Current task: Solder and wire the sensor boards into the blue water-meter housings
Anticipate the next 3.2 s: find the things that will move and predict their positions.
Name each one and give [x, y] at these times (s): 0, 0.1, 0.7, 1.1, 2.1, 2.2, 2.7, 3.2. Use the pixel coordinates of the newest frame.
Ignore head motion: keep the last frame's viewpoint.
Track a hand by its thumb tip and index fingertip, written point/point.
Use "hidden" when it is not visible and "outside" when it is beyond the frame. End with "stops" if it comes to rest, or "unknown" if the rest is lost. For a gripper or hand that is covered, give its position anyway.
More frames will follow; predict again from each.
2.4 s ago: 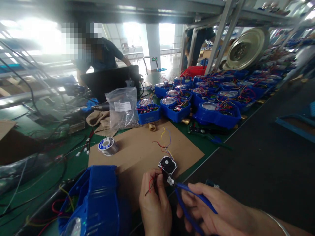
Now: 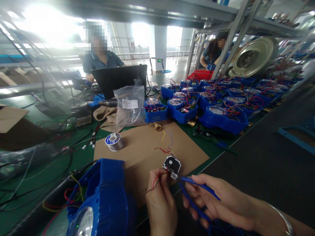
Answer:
blue-handled cutting pliers: [191, 189] [191, 189] [192, 187] [192, 186] [197, 188] [199, 181] [208, 174] [207, 172]
black and white sensor board with coloured wires: [172, 165] [171, 164] [169, 165] [170, 164] [185, 164] stops
short red and black wire pair: [155, 183] [155, 183] [152, 182] [150, 180] [153, 172] [154, 175] [159, 171] hidden
left hand: [163, 174]/[167, 175] [163, 174]/[167, 175] [161, 174]/[165, 175] [159, 173]/[163, 173] [156, 172]/[146, 156] [157, 177]/[147, 158] [164, 179]/[164, 171] [184, 179]/[177, 159]
right hand: [190, 177]/[191, 196] [190, 177]/[193, 197] [193, 175]/[197, 194] [193, 173]/[198, 193] [204, 197]/[195, 193] [205, 191]/[200, 192] [214, 184]/[216, 184] [217, 183]/[218, 181]

